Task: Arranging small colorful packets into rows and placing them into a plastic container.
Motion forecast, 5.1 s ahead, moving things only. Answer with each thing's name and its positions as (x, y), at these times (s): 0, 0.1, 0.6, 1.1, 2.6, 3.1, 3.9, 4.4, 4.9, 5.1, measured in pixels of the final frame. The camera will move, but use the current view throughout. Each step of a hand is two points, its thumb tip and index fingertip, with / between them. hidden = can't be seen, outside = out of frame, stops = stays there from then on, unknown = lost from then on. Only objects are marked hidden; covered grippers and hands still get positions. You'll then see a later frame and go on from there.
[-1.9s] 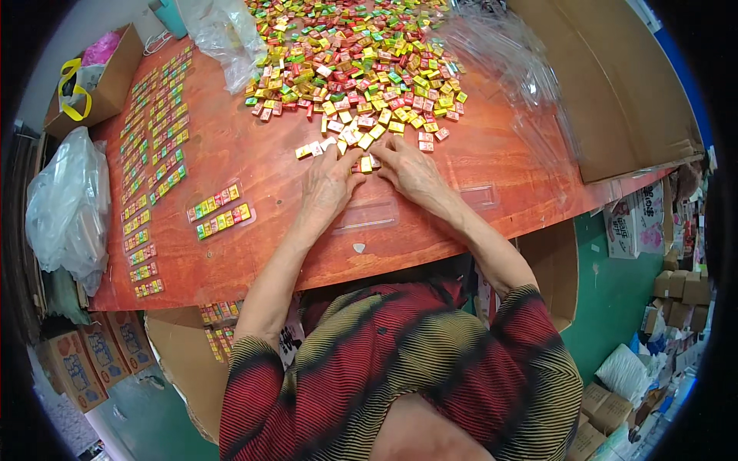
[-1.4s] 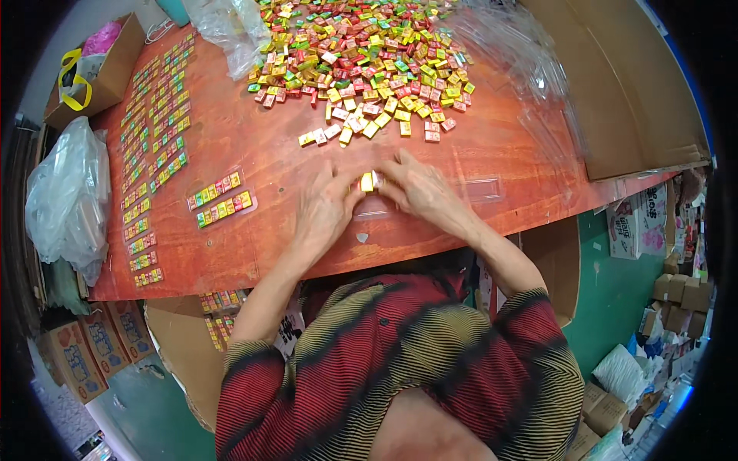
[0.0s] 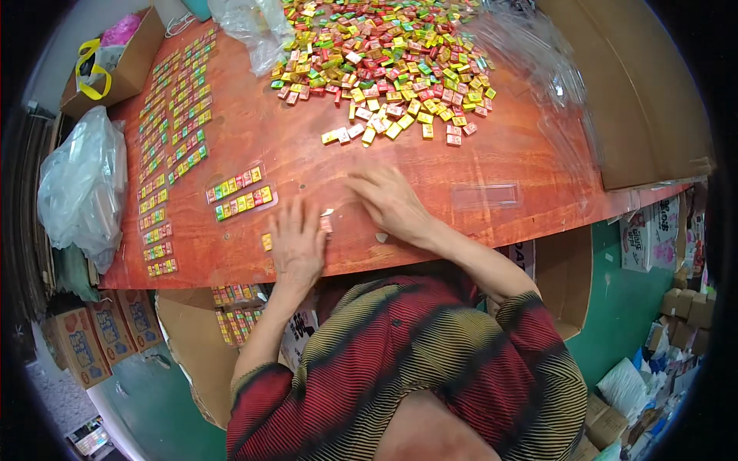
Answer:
clear plastic tray: (297, 233) (279, 228) (256, 221) stops
row of colorful packets: (296, 234) (278, 228) (254, 222) stops
clear plastic tray: (485, 196) (485, 196) (495, 194) (409, 227) stops
row of colorful packets: hidden hidden hidden hidden (349, 169) (350, 167) (377, 164) (385, 163) (378, 163) (385, 157)
left hand: (324, 233)/(317, 204) (303, 227)/(295, 202) (299, 215)/(287, 190) (359, 197)/(348, 170) (354, 181)/(348, 165) (357, 178)/(352, 156) (381, 177)/(376, 154) (389, 177)/(384, 154) (382, 177)/(379, 157) (384, 171)/(385, 147)
right hand: (361, 199)/(347, 176) (349, 169)/(336, 147) (451, 182)/(445, 160) (408, 190)/(405, 168) (387, 167)/(389, 149) (380, 166)/(383, 154) (396, 159)/(397, 144) (409, 155)/(409, 141) (408, 158)/(410, 142) (409, 162)/(409, 142)

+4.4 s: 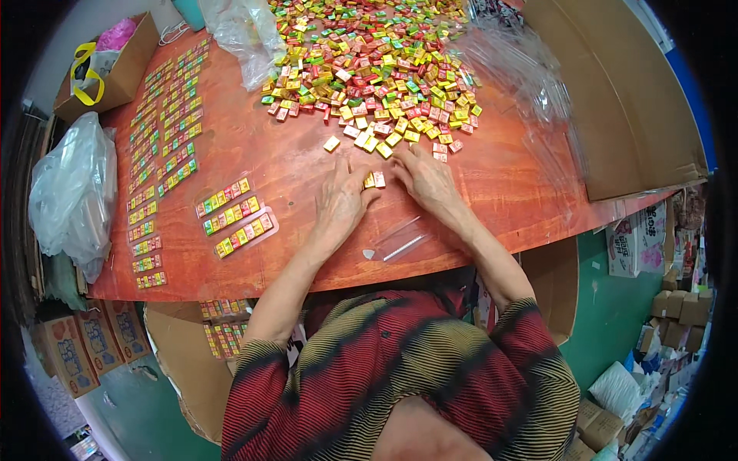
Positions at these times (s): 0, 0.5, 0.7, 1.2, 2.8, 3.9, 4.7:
right hand: (397, 171)/(396, 157) (395, 175)/(398, 159) (396, 179)/(396, 158) (380, 136)/(380, 126) (384, 192)/(379, 171) (394, 172)/(391, 162) (398, 202)/(393, 175)

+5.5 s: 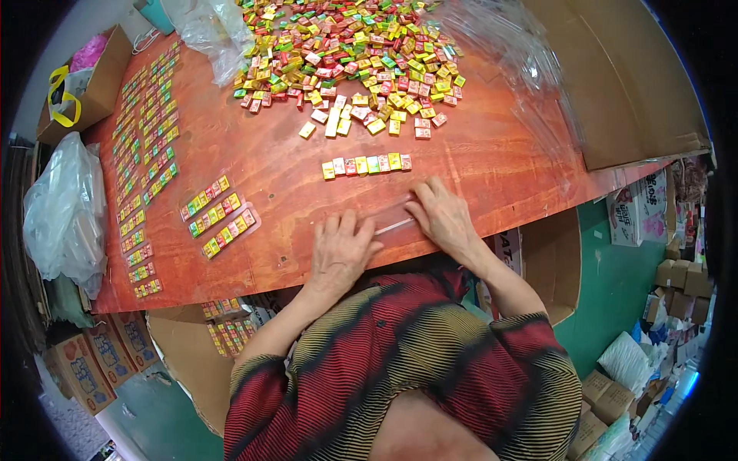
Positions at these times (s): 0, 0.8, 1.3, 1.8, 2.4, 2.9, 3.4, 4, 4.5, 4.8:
row of colorful packets: (229, 233) (229, 233) (229, 233) (229, 233) (229, 233) (214, 245) (177, 237) (169, 237) stops
clear plastic tray: (383, 221) (363, 221) (363, 221) (360, 217) (350, 232) (268, 238) (201, 238) (186, 245) stops
row of colorful packets: (367, 166) (365, 166) (361, 203) (358, 220) (349, 231) (267, 238) (200, 238) (186, 245) stops
tray filled with packets: (205, 198) (205, 198) (205, 198) (205, 198) (205, 198) (205, 198) (167, 200) stops
tray filled with packets: (214, 216) (214, 216) (214, 216) (214, 216) (214, 216) (214, 216) (167, 224) (161, 224) stops
left hand: (381, 252)/(372, 222) (357, 182)/(354, 151) (359, 217)/(351, 193) (362, 256)/(341, 220) (375, 261)/(357, 218) (287, 231)/(251, 205) (216, 233)/(192, 214) (273, 199)/(252, 171) (345, 146)/(316, 112) (361, 132)/(341, 96)
right hand: (412, 209)/(417, 189) (388, 177)/(386, 152) (385, 209)/(377, 189) (387, 252)/(382, 206) (374, 273)/(370, 213) (249, 220)/(233, 186) (193, 203)/(184, 191) (302, 85)/(298, 69) (434, 108)/(439, 84) (528, 147)/(537, 137)

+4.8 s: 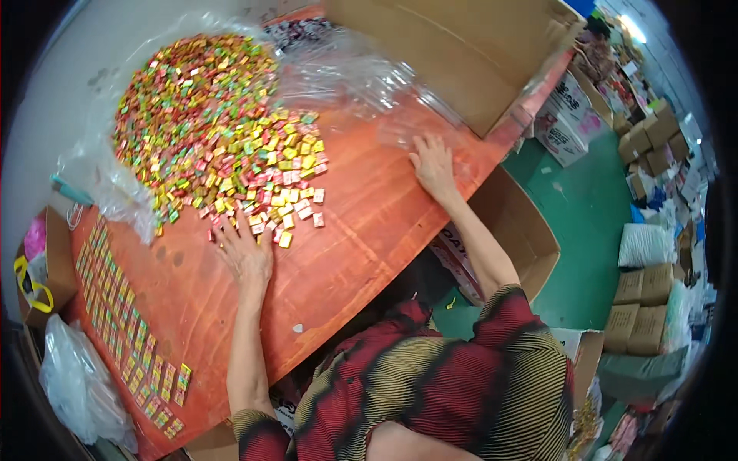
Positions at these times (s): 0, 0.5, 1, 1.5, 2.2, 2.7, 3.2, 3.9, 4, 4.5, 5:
clear plastic tray: (413, 138) (320, 241) (308, 266) (304, 296) (301, 290) (296, 292) (291, 295) (292, 313) stops
row of colorful packets: hidden hidden hidden hidden hidden hidden hidden (261, 256) (262, 260) (273, 255) (274, 265)
clear plastic tray: hidden hidden (353, 219) (345, 234) hidden hidden (364, 234) (368, 229) stops
left hand: (268, 232)/(237, 211) (320, 268)/(313, 250) (298, 293)/(293, 287) (305, 321)/(289, 303) (361, 241)/(358, 231) (350, 286)/(324, 256) (303, 306)/(278, 282) (273, 271)/(261, 253) (272, 274)/(262, 256) (270, 275)/(258, 250) (281, 273)/(271, 251)
right hand: (417, 156)/(420, 141) (341, 259)/(338, 249) (352, 247)/(343, 236) (372, 233)/(364, 223) (434, 176)/(432, 159) (403, 191)/(392, 178) (373, 230)/(363, 205) (288, 252)/(273, 248) (293, 251)/(277, 247) (290, 248)/(279, 226) (290, 266)/(274, 252)

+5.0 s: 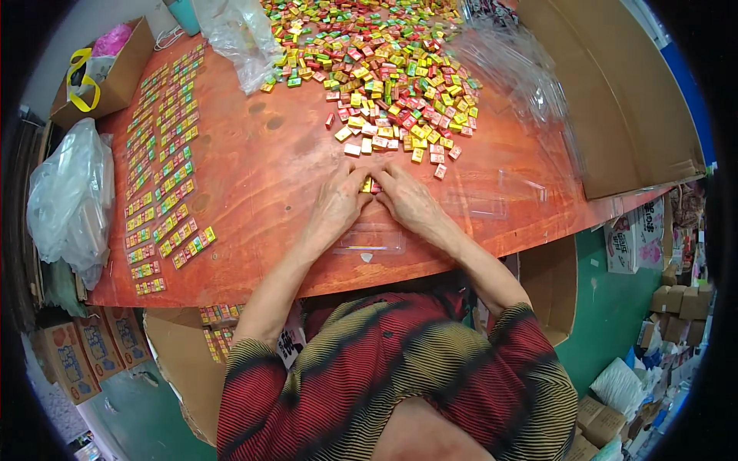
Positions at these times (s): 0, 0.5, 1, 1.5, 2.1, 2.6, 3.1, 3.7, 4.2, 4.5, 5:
left hand: (370, 196)/(376, 170) (334, 139)/(333, 133) (323, 142)/(326, 125) (321, 183)/(323, 162) (328, 189)/(336, 164) (338, 188)/(343, 166) (350, 195)/(348, 159) (358, 197)/(357, 172) (361, 198)/(359, 175) (362, 198)/(362, 172) (363, 197)/(370, 171)
right hand: (382, 195)/(376, 173) (385, 165)/(385, 148) (380, 163)/(379, 151) (345, 175)/(342, 169) (368, 196)/(370, 168) (366, 194)/(368, 173) (381, 201)/(388, 169) (431, 177)/(436, 164) (427, 180)/(427, 160) (403, 195)/(397, 166) (396, 197)/(388, 172)

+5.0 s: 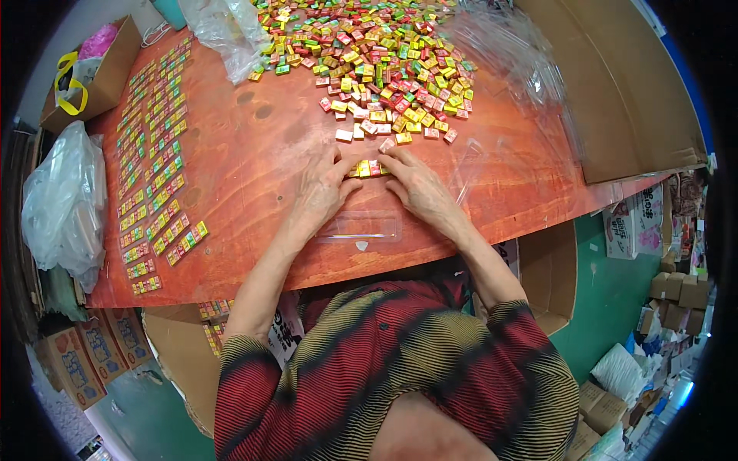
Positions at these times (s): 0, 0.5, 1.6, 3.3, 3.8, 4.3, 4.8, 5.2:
clear plastic tray: (359, 227) (359, 227) (352, 224) (254, 221) stops
row of colorful packets: (368, 168) (372, 175) (354, 225) (252, 220) stops
clear plastic tray: (468, 173) (468, 173) (468, 173) (468, 173) (397, 215) (392, 228) stops
left hand: (357, 185)/(362, 157) (364, 189)/(371, 164) (363, 261)/(346, 219) (328, 121)/(320, 104) (333, 165)/(325, 138) (333, 169)/(329, 149) (337, 179)/(335, 157) (328, 186)/(322, 165)
right hand: (390, 184)/(381, 158) (390, 185)/(386, 164) (381, 276)/(385, 221) (366, 136)/(358, 124) (393, 207)/(390, 193) (349, 163)/(347, 158) (326, 113)/(326, 112) (339, 166)/(326, 149)

